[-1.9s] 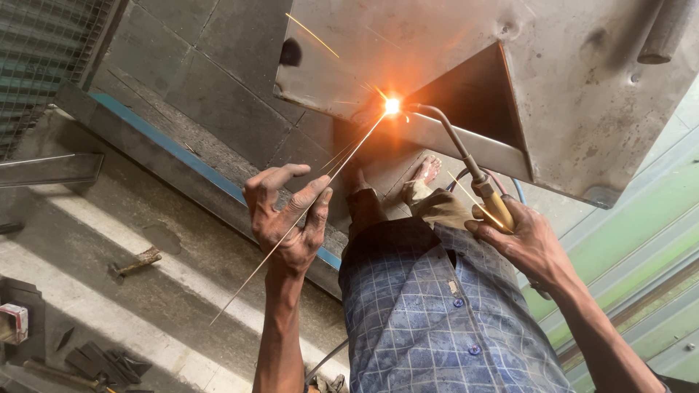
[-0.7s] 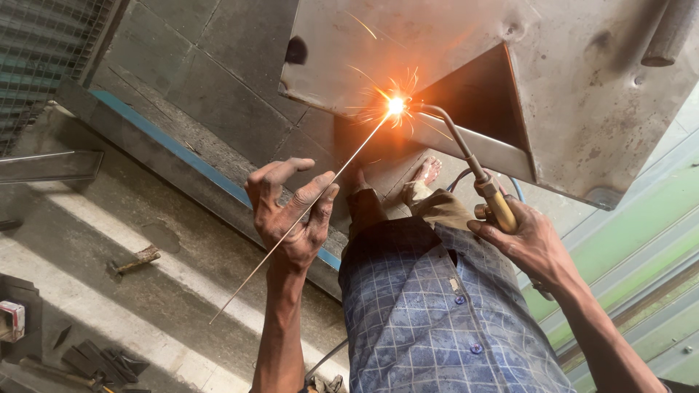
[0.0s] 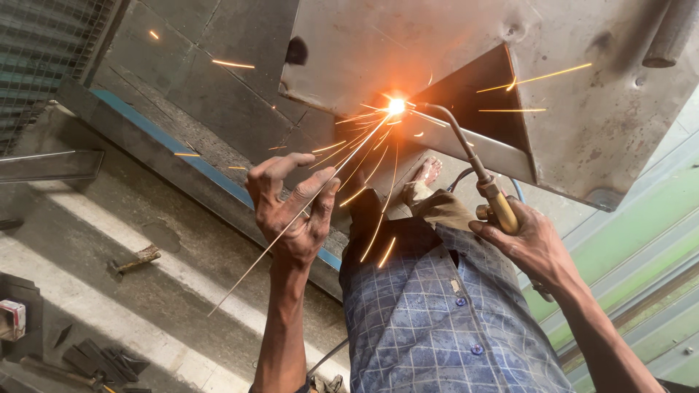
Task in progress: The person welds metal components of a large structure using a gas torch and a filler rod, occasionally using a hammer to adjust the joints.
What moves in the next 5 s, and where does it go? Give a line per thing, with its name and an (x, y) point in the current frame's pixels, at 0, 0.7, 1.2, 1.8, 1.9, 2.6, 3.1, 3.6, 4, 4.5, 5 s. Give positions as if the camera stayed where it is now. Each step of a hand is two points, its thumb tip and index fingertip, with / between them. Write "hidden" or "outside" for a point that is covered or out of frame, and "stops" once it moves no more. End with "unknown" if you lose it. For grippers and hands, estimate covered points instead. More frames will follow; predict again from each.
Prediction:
thin metal filler rod: (299, 214) (300, 213) (305, 212) (300, 207) (300, 207) (302, 208) (303, 208) (306, 206) (306, 206) (304, 209) (297, 195)
left hand: (342, 183)/(333, 171) (345, 183)/(337, 169) (350, 182)/(342, 169) (345, 175)/(337, 166) (346, 175)/(338, 165) (348, 176)/(340, 164) (349, 176)/(342, 165) (351, 176)/(342, 164) (350, 176)/(342, 163) (350, 177)/(341, 165) (320, 175)/(316, 167)

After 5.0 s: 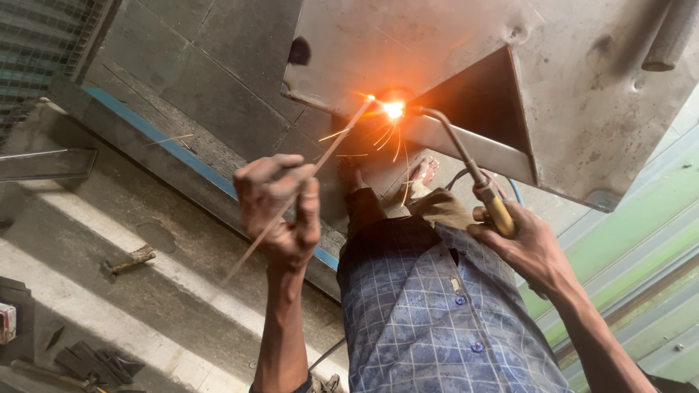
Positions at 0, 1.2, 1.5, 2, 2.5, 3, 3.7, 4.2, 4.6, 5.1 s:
gas welding torch with yellow handle: (482, 188) (471, 192) (471, 193) (469, 194) (486, 193) (488, 151) (480, 194) (476, 193) stops
thin metal filler rod: (293, 199) (305, 216) (307, 218) (310, 219) (310, 219) (305, 219) (308, 213) (311, 218) stops
left hand: (315, 179)/(312, 171) (337, 193)/(329, 181) (338, 192)/(330, 180) (343, 192)/(337, 180) (345, 187)/(338, 177) (338, 184)/(332, 175) (341, 189)/(334, 177) stops
right hand: (476, 234)/(484, 212) (469, 226)/(469, 215) (469, 227)/(472, 216) (472, 230)/(472, 215) (499, 250)/(508, 206) (494, 217)/(510, 179) (470, 242)/(479, 227) stops

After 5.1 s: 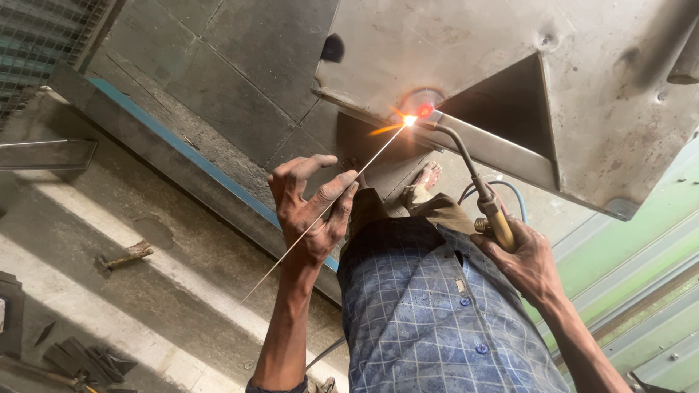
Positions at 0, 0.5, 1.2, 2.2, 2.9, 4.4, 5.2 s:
thin metal filler rod: (324, 213) (324, 215) (339, 226) (318, 211) (337, 219) (325, 213) (327, 213)

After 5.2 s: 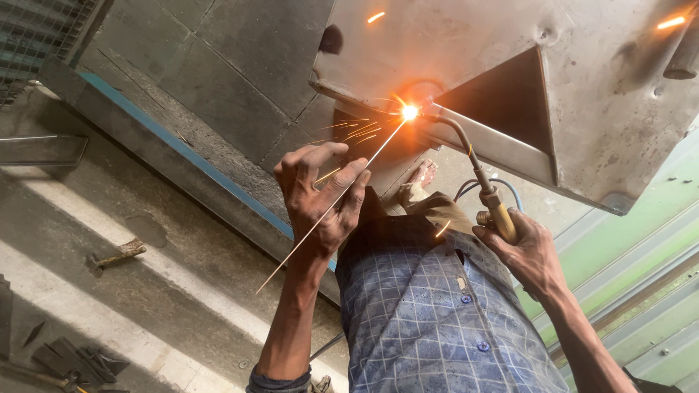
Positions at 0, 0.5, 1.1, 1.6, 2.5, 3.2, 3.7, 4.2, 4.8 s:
thin metal filler rod: (331, 206) (324, 200) (322, 197) (326, 201) (328, 204) (328, 203) (328, 203) (329, 203) (322, 190)
left hand: (371, 179)/(366, 164) (364, 173)/(359, 161) (364, 172)/(357, 160) (365, 175)/(362, 161) (366, 175)/(362, 160) (368, 177)/(363, 162) (368, 178)/(361, 162) (370, 177)/(361, 161) (350, 178)/(343, 166)

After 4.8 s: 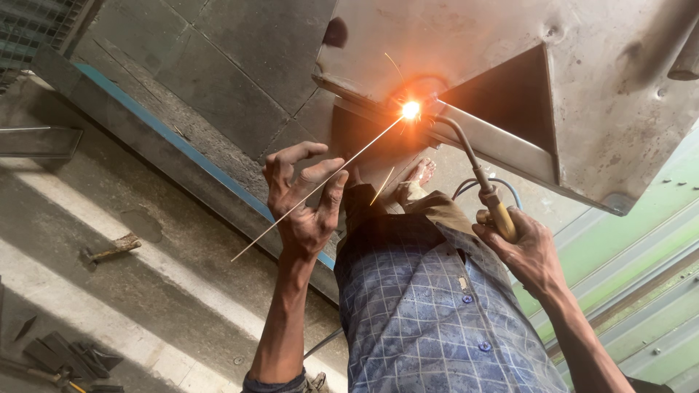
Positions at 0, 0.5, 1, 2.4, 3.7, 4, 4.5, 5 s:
thin metal filler rod: (318, 188) (307, 177) (309, 180) (308, 174) (309, 176) (308, 176) (307, 177) (311, 181)
left hand: (347, 176)/(340, 164) (330, 173)/(325, 162) (336, 175)/(329, 164) (332, 170)/(327, 160) (338, 171)/(330, 160) stops

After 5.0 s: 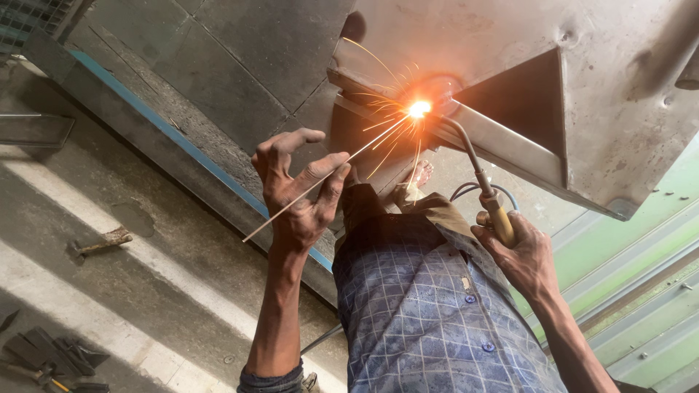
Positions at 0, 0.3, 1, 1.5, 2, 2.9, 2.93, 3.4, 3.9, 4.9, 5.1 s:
gas welding torch with yellow handle: (488, 198) (490, 196) (602, 197) (589, 254) (567, 250) (480, 241) (483, 237) (430, 193) (378, 150) (406, 167) (406, 160)
thin metal filler rod: (327, 177) (343, 189) (407, 67) outside outside outside outside outside outside hidden hidden
ball-peen hammer with long wooden handle: (691, 72) (691, 72) (691, 72) (493, 3) outside outside outside outside outside outside outside
left hand: (352, 169)/(345, 157) (366, 177)/(362, 164) (406, 81)/(407, 70) outside outside (351, 41)/(328, 30) (347, 43)/(324, 31) (291, 16)/outside (239, 33)/outside outside outside
right hand: (477, 234)/(487, 226) (478, 232)/(488, 225) (568, 221)/(566, 215) (567, 253)/(561, 252) (522, 247)/(525, 246) (456, 255)/(466, 248) (458, 254)/(468, 249) (485, 216)/(485, 212) (488, 183)/(492, 180) (406, 202)/(410, 187) (404, 194)/(408, 180)

